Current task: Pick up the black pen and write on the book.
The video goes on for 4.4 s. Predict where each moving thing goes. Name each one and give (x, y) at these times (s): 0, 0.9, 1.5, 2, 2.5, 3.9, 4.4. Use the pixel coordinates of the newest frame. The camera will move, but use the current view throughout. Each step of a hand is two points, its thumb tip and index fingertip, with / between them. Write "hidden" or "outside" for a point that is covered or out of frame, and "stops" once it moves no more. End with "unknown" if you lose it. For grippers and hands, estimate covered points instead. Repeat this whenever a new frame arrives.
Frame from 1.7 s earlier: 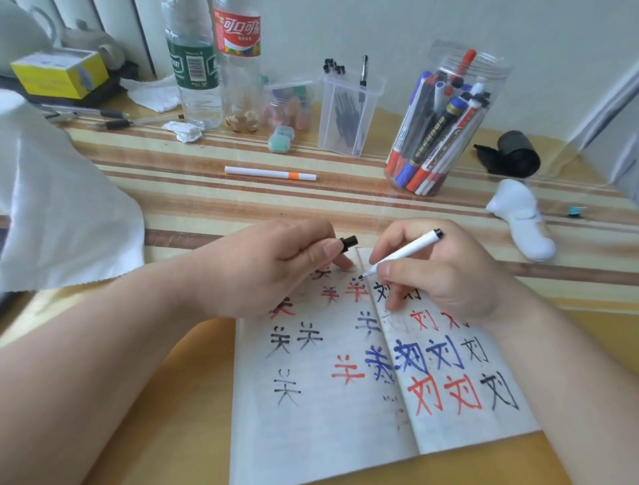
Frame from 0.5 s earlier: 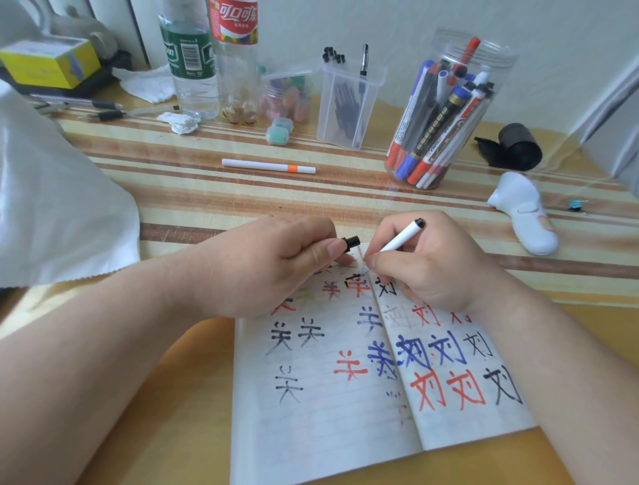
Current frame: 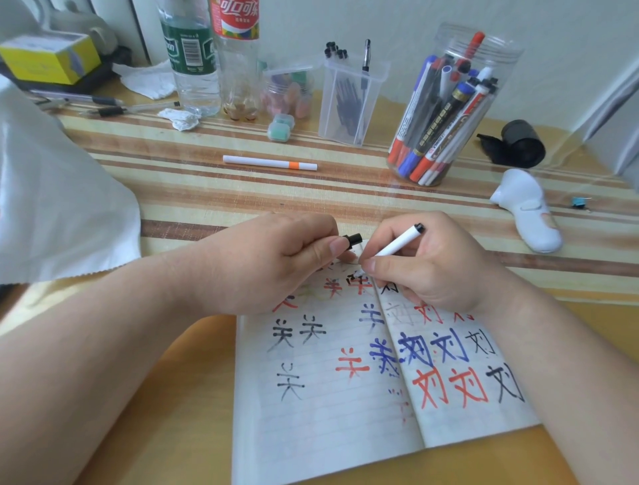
white marker with black ends: (394, 246) (396, 246) (398, 250) (398, 255) (400, 258) (406, 230) (393, 217)
black marker cap: (353, 239) (353, 242) (353, 243) (354, 243) (353, 244) (354, 248) (345, 250)
left hand: (351, 228)/(330, 262) (346, 238)/(337, 261) (347, 235)/(332, 259) (345, 239)/(335, 260) (346, 240)/(328, 260) (348, 245)/(337, 259) (353, 258)/(324, 269)
right hand: (367, 261)/(367, 265) (368, 263)/(372, 266) (373, 269)/(377, 274) (372, 273)/(374, 278) (375, 276)/(374, 280) (384, 238)/(385, 234) (368, 214)/(383, 237)

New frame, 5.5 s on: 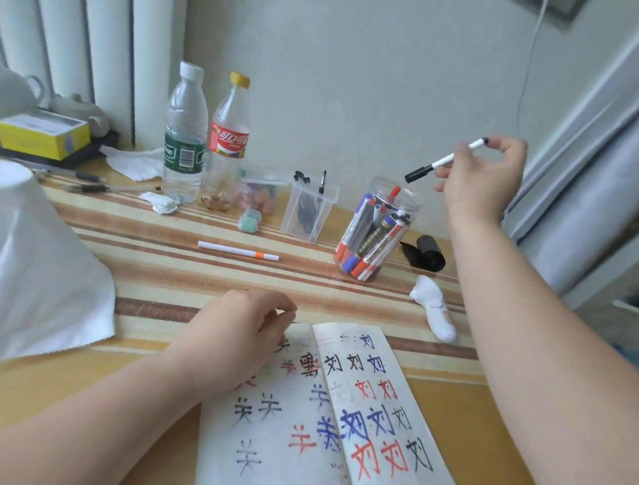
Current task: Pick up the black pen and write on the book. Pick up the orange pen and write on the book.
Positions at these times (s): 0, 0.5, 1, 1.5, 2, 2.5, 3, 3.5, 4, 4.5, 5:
white pen with orange band: (239, 251) (239, 251) (238, 253) (335, 292) (325, 307) (322, 310) (390, 290) (295, 357) (288, 354) stops
white pen cap: (272, 258) (272, 258) (284, 286) (303, 326) (279, 326) (275, 327) (267, 327) hidden hidden hidden hidden
left hand: (291, 306)/(297, 305) (294, 310)/(298, 302) (281, 310)/(283, 317) (299, 333)/(278, 317) (291, 332)/(274, 344) (286, 335)/(266, 352) (271, 332)/(270, 349) (274, 303)/(256, 330) (267, 309)/(239, 332) stops
right hand: (466, 149)/(486, 144) (410, 186)/(399, 204) (258, 263)/(245, 256) (306, 297)/(316, 305) (299, 302)/(299, 319) (302, 299)/(302, 322) (370, 270)/(369, 294) (266, 386)/(269, 387) (253, 379)/(255, 377) (246, 380)/(253, 383) (244, 378)/(255, 382)

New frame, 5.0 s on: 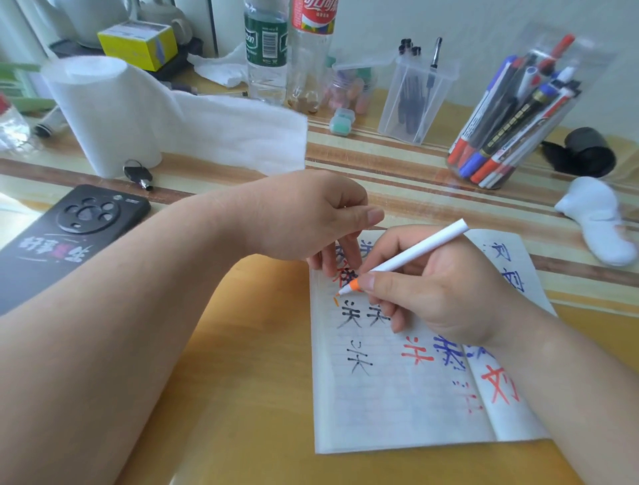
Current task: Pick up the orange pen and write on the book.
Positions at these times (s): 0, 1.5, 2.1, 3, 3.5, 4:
white pen with orange band: (402, 259) (405, 261) (406, 262) (402, 273) (406, 275) (411, 266)
right hand: (355, 280)/(368, 284) (359, 277)/(370, 283) (366, 284)/(370, 286) (356, 300)/(370, 301) (357, 304)/(371, 303) (378, 294)/(382, 295)

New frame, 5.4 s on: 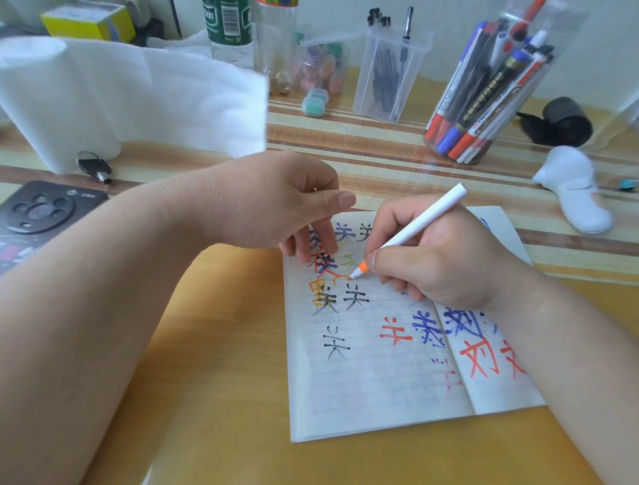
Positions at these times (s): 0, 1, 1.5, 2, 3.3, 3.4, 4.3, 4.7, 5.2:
white pen with orange band: (408, 231) (408, 232) (405, 243) (405, 241) (406, 251) (409, 248) (453, 189) stops
white pen cap: hidden hidden hidden hidden hidden hidden (349, 210) (360, 208) (382, 209)
left hand: (351, 194)/(321, 220) (351, 197)/(320, 219) (352, 195)/(323, 219) (354, 196)/(322, 220) (354, 199)/(322, 220) (354, 198)/(324, 220) (359, 222)/(350, 226) (373, 220)/(364, 225) (381, 209)/(365, 237)
right hand: (371, 257)/(379, 261) (367, 258)/(377, 260) (359, 272)/(371, 271) (361, 269)/(374, 271) (364, 280)/(369, 280) (367, 278)/(371, 278) (411, 210)/(415, 203) (418, 204)/(417, 200) (413, 204)/(414, 201)

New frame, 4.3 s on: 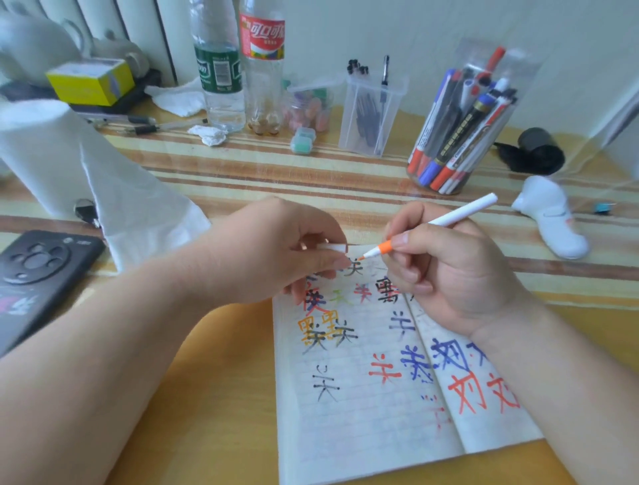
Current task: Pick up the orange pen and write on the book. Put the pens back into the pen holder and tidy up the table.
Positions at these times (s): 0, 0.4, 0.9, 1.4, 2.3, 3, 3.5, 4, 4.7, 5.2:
white pen with orange band: (429, 227) (435, 228) (431, 226) (431, 226) (410, 198) (409, 193) outside (493, 72) hidden hidden
white pen cap: (334, 248) (344, 247) (365, 247) (365, 247) (349, 220) (368, 242) (473, 32) hidden hidden hidden
clear round jar of markers: (468, 120) (468, 120) (468, 120) (468, 120) (468, 120) (468, 120) (468, 120) (468, 120) (476, 103) (398, 167)
left hand: (344, 259)/(336, 263) (357, 257)/(348, 262) (363, 248)/(350, 274) (362, 248)/(350, 276) (362, 217)/(348, 247) (375, 205)/(359, 239) (367, 229)/(334, 254) (370, 241)/(339, 259) (400, 232)/(340, 133) (373, 274)/(340, 129)
right hand: (392, 247)/(395, 241) (398, 241)/(397, 238) (393, 242)/(394, 239) (394, 238)/(394, 237) (415, 189)/(419, 197) (418, 170)/(434, 109) outside (519, 29)/(499, 47) (482, 51)/outside (483, 96)/(469, 48)

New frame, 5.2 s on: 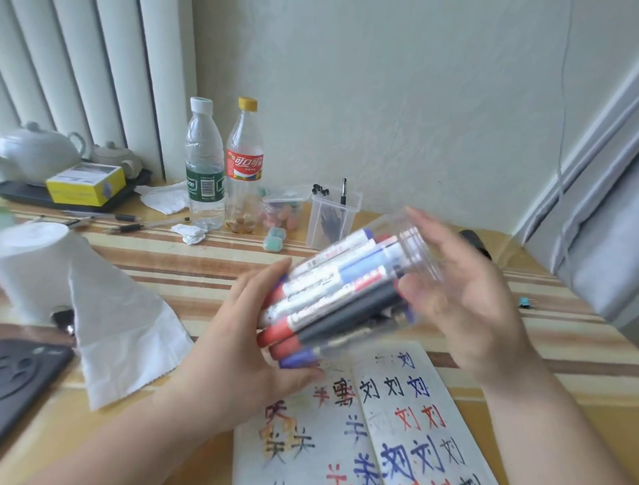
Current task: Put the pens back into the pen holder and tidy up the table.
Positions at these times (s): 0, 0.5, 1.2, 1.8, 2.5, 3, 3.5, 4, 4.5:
clear round jar of markers: (344, 295) (360, 302) (402, 241) (408, 233) stops
clear lidded box of black pens: (332, 220) (332, 220) (332, 220) (332, 220) (319, 243) (333, 287) (329, 253) stops
open notebook with handwritten characters: (364, 432) (364, 432) (364, 432) (364, 432) (364, 432) (364, 432) (364, 432) (323, 394) (294, 443)
left hand: (325, 390)/(298, 267) (348, 388)/(321, 273) (317, 323)/(310, 291) (300, 332)/(311, 325) (310, 315)/(289, 272) (326, 332)/(306, 295) (307, 342)/(298, 329) (310, 356)/(252, 350) (276, 328)/(259, 332)
right hand: (391, 271)/(389, 218) (395, 263)/(420, 218) (368, 238)/(421, 208) (362, 234)/(374, 208) (305, 264)/(329, 263) (333, 300)/(351, 289) (342, 264)/(359, 279) (323, 365)/(338, 340) (273, 363)/(295, 347)

